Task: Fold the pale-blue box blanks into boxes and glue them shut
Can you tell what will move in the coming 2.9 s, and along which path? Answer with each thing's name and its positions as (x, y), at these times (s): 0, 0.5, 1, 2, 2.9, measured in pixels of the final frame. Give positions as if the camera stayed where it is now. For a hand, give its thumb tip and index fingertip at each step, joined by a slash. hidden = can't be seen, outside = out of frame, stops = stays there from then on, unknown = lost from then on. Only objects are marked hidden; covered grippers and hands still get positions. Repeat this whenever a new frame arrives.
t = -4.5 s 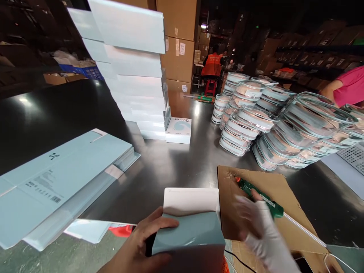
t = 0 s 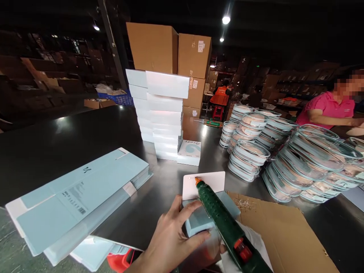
pale-blue box: (206, 220) (201, 221) (203, 228) (215, 228) (190, 145)
pale-blue box: (77, 193) (77, 193) (77, 193) (77, 193) (73, 186)
green hot glue gun: hidden (277, 229) (253, 223) stops
left hand: (202, 229)/(202, 205) (191, 224)/(192, 202) (188, 247)/(195, 217) (171, 200)/(177, 191) (95, 160)/(71, 167)

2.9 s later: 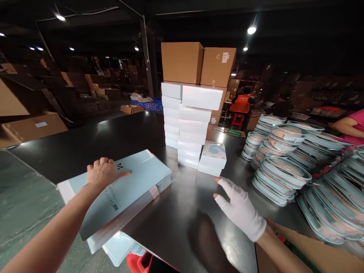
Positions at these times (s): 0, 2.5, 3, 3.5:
pale-blue box: (117, 186) outside outside outside
green hot glue gun: (296, 254) outside outside outside
left hand: (132, 163)/(114, 167) outside/(209, 267) outside outside/(202, 265)
right hand: (218, 190)/(214, 179) outside unknown

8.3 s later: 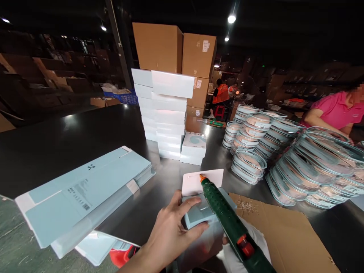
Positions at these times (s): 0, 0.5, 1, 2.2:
pale-blue box: (206, 216) (201, 217) (200, 218) (219, 151)
green hot glue gun: hidden (280, 226) (275, 237) (275, 237)
left hand: (201, 221)/(201, 202) (190, 223)/(194, 202) (187, 238)/(193, 212) (156, 197)/(158, 187)

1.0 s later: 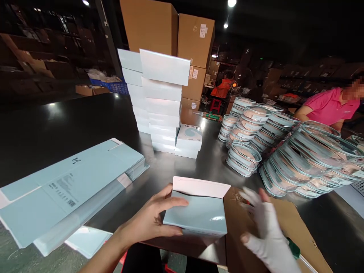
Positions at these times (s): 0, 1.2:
pale-blue box: (196, 212) (217, 144)
left hand: (183, 233)/(189, 206) (150, 191)/(152, 182)
right hand: (248, 233)/(259, 197) (210, 158)/(225, 144)

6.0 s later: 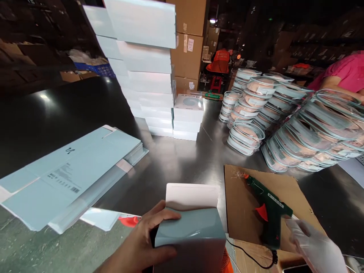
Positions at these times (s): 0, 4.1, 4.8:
pale-blue box: (189, 235) (197, 196) (201, 193)
green hot glue gun: (270, 203) hidden (252, 197)
left hand: (169, 250)/(176, 218) (188, 197)/(188, 175) (195, 199)/(192, 177)

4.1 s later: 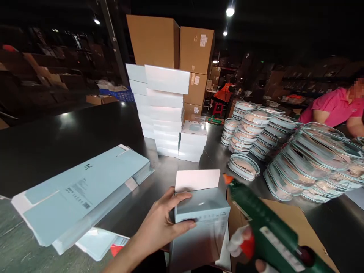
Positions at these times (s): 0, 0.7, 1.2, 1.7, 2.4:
pale-blue box: (199, 220) (203, 217) (199, 214) (196, 214) (215, 201)
green hot glue gun: hidden (250, 223) (261, 230) (273, 238) (273, 238)
left hand: (190, 221)/(192, 197) (197, 223)/(195, 200) (180, 229)/(188, 203) (180, 227)/(177, 201) (175, 201)/(173, 178)

